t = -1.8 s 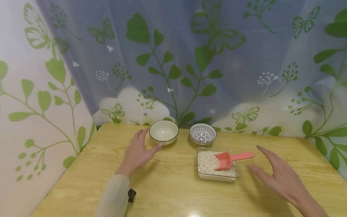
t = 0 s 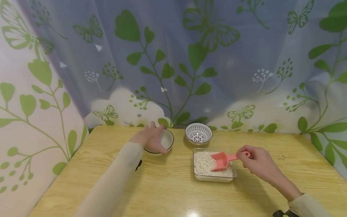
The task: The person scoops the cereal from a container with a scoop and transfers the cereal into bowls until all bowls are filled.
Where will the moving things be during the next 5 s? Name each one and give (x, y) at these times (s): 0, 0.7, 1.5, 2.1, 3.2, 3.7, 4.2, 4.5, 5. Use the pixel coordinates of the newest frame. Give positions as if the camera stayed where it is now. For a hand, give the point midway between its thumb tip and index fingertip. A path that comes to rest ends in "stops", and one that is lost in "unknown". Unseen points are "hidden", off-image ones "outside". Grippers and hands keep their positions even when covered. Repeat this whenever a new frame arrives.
cream bowl with dark rim: (158, 141) (160, 156) stops
pink plastic scoop: (225, 160) (225, 160) (227, 157) (233, 155) (229, 162) (226, 163) stops
left hand: (167, 138) (170, 152) (203, 156) stops
right hand: (233, 151) (232, 151) (231, 152) (237, 147) (234, 156) (231, 159) (230, 162) (235, 162) (235, 163)

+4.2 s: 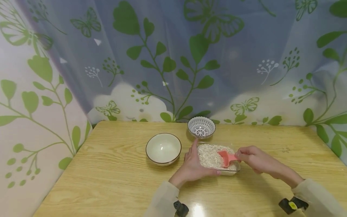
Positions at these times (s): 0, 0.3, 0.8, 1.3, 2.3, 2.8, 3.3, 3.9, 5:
pink plastic scoop: (228, 159) (230, 159) (230, 159) (231, 157) (233, 151) (232, 147) (230, 142) (222, 141) (187, 142)
left hand: (206, 150) (206, 150) (206, 150) (206, 150) (197, 140) (163, 141) (162, 144) (166, 148) (166, 148)
right hand: (233, 156) (239, 156) (239, 157) (241, 157) (245, 153) (246, 150) (244, 147) (237, 144) (201, 144)

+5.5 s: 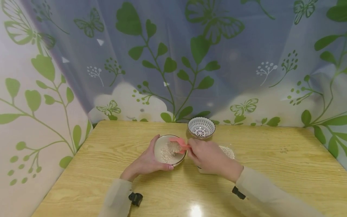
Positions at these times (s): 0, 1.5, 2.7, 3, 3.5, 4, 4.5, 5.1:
pink plastic scoop: (179, 145) (214, 148) (237, 150) (239, 150) (237, 147) (234, 147) (230, 150) (228, 154)
left hand: (166, 147) (173, 138) (214, 150) (207, 148) (205, 150) stops
right hand: (190, 148) (226, 150) (249, 149) (248, 148) (244, 144) (241, 141) (237, 146) (235, 152)

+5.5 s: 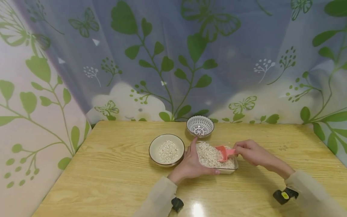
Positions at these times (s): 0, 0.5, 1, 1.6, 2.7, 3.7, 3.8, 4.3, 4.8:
pink plastic scoop: (226, 153) (227, 155) (226, 155) (227, 154) (231, 148) (231, 145) (230, 144) (227, 139) (217, 134)
right hand: (232, 151) (237, 153) (238, 154) (239, 154) (244, 151) (244, 147) (244, 147) (241, 143) (232, 138)

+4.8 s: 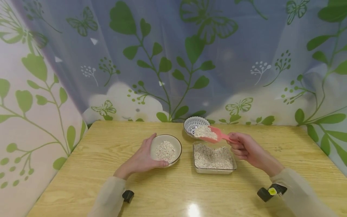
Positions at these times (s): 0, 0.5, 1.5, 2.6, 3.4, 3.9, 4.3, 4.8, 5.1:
pink plastic scoop: (214, 134) (204, 134) (184, 140) (172, 146) (174, 143) (178, 143) (181, 144) (190, 145) (199, 145)
right hand: (229, 139) (218, 138) (200, 142) (187, 152) (191, 149) (191, 148) (192, 149) (204, 149) (212, 149)

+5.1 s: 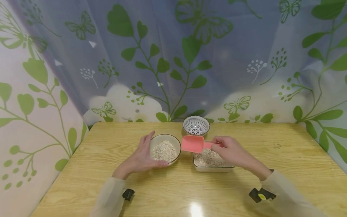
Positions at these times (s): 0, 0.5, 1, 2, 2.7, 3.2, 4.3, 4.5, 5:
pink plastic scoop: (197, 144) (210, 149) (218, 153) (230, 151) (232, 148) (234, 152) (226, 154) stops
left hand: (162, 144) (167, 142) (177, 141) (207, 148) (203, 149) stops
right hand: (210, 147) (224, 150) (230, 153) (241, 149) (241, 140) (236, 141) (235, 150) (233, 148) (230, 148)

